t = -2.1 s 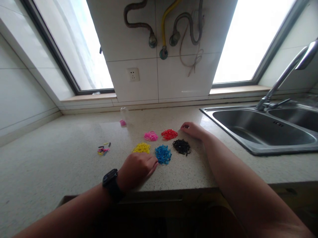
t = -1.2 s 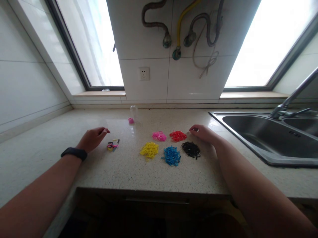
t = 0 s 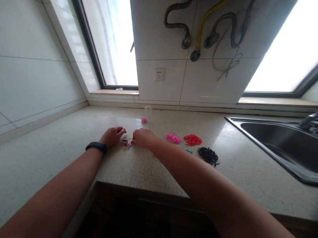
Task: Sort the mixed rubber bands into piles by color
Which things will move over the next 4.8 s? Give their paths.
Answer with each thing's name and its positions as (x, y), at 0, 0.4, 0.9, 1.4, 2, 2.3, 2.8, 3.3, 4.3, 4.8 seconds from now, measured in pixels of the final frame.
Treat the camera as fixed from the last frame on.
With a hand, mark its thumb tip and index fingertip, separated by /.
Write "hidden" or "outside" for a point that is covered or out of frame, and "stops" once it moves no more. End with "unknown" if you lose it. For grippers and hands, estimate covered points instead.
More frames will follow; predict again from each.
black rubber band: (133, 139) (134, 139) (133, 138) (146, 136) (208, 133) (210, 136) (212, 142) (213, 147) hidden hidden
right hand: (132, 143)/(135, 139) (134, 140)/(135, 139) (134, 140)/(136, 138) (149, 137)/(150, 137) (212, 133)/(211, 135) (214, 139)/(214, 140) (215, 144)/(215, 143) (217, 150)/(216, 147) (218, 162)/(216, 159) (210, 141)/(210, 143)

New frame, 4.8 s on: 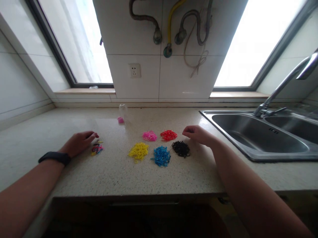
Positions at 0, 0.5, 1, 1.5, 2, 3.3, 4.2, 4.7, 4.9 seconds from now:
yellow rubber band: (100, 142) (100, 142) (100, 142) (106, 137) (133, 144) (135, 149) hidden hidden hidden
left hand: (97, 136)/(98, 138) (97, 140)/(96, 140) (98, 141)/(98, 142) (105, 137)/(105, 138) (133, 142)/(131, 144) (135, 144)/(135, 148) (130, 158)/(131, 158) (123, 149)/(124, 149) (115, 138)/(114, 139)

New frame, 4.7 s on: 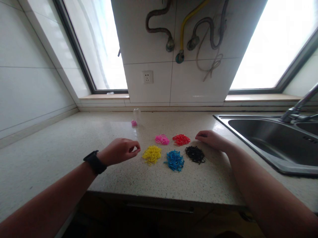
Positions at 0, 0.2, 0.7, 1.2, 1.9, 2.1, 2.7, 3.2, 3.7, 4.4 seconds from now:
black rubber band: hidden hidden hidden hidden hidden hidden (116, 150) (148, 144) (190, 141) (194, 140)
left hand: (138, 151)/(138, 152) (131, 140)/(129, 141) (113, 135)/(114, 137) (114, 136)/(116, 138) (115, 136)/(116, 138) (115, 135)/(116, 137) (115, 135)/(116, 137) (114, 136)/(116, 138) stops
right hand: (196, 138)/(196, 140) (196, 138)/(196, 141) (196, 138)/(196, 141) (183, 131)/(182, 132) (115, 156)/(116, 152) (113, 153)/(117, 150) (118, 150)/(120, 152) (151, 146)/(150, 146) (192, 142)/(191, 143) (195, 144)/(195, 143)

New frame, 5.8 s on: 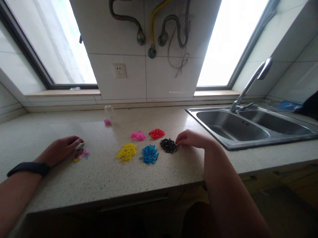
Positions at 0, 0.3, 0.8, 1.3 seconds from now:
right hand: (178, 145)/(176, 145) (177, 144)/(175, 144) (176, 131)/(175, 132) (175, 127)/(174, 128)

